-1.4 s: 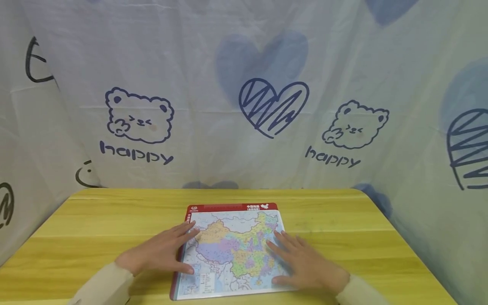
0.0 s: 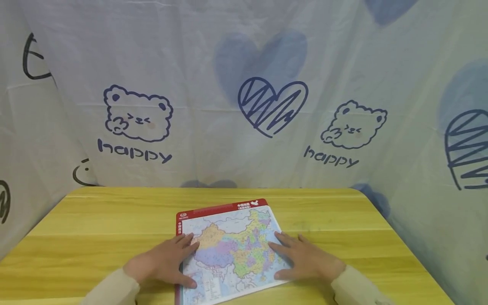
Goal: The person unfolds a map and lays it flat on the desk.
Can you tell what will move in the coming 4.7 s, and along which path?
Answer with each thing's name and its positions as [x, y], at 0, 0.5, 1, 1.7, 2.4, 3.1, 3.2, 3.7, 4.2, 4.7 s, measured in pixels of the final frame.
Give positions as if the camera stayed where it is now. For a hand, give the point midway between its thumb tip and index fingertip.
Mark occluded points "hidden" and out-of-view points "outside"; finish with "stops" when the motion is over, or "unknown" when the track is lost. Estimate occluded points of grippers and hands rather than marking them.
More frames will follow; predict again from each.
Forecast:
folding map of China with red border: [230, 251] [231, 251] [231, 251] [231, 251] [231, 251] [234, 249] [235, 249] [235, 247] [238, 246] [240, 245]
left hand: [200, 258] [199, 266] [201, 271] [195, 240] [191, 242] [192, 247] [193, 247] [196, 251] [200, 255] [201, 262]

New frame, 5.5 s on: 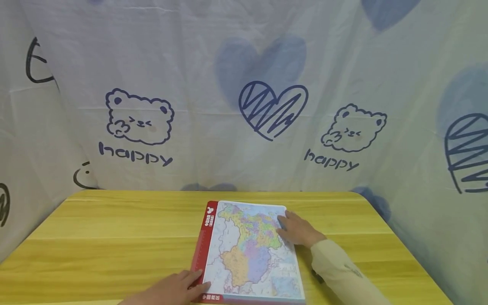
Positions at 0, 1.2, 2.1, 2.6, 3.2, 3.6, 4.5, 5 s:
left hand: [208, 294] [205, 273] [207, 264] stops
right hand: [275, 220] [269, 219] [233, 273] [234, 284] [235, 282] [236, 283] [237, 291] [241, 288]

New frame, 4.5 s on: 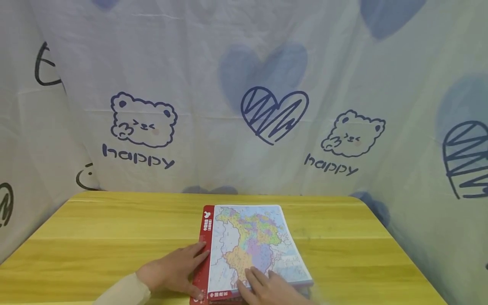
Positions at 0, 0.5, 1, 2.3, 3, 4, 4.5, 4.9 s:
folding map of China with red border: [249, 250] [251, 248] [253, 244] [257, 236] [257, 233] [261, 231] stops
left hand: [208, 267] [208, 267] [208, 267] [202, 265] [194, 265] [187, 264] [183, 263] [181, 263]
right hand: [238, 294] [241, 290] [244, 278] [262, 253] [270, 247] [286, 237] [296, 231] [303, 228]

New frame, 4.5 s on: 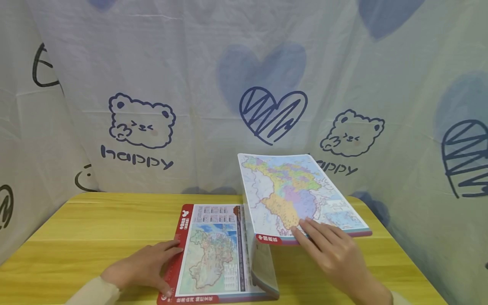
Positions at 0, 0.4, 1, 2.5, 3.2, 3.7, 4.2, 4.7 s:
left hand: [183, 264] [180, 264] [175, 264] [154, 257] [146, 257] [135, 258] [131, 257] [130, 256]
right hand: [295, 231] [302, 228] [314, 226] [332, 223] [340, 224] [343, 230] [345, 239] [341, 245]

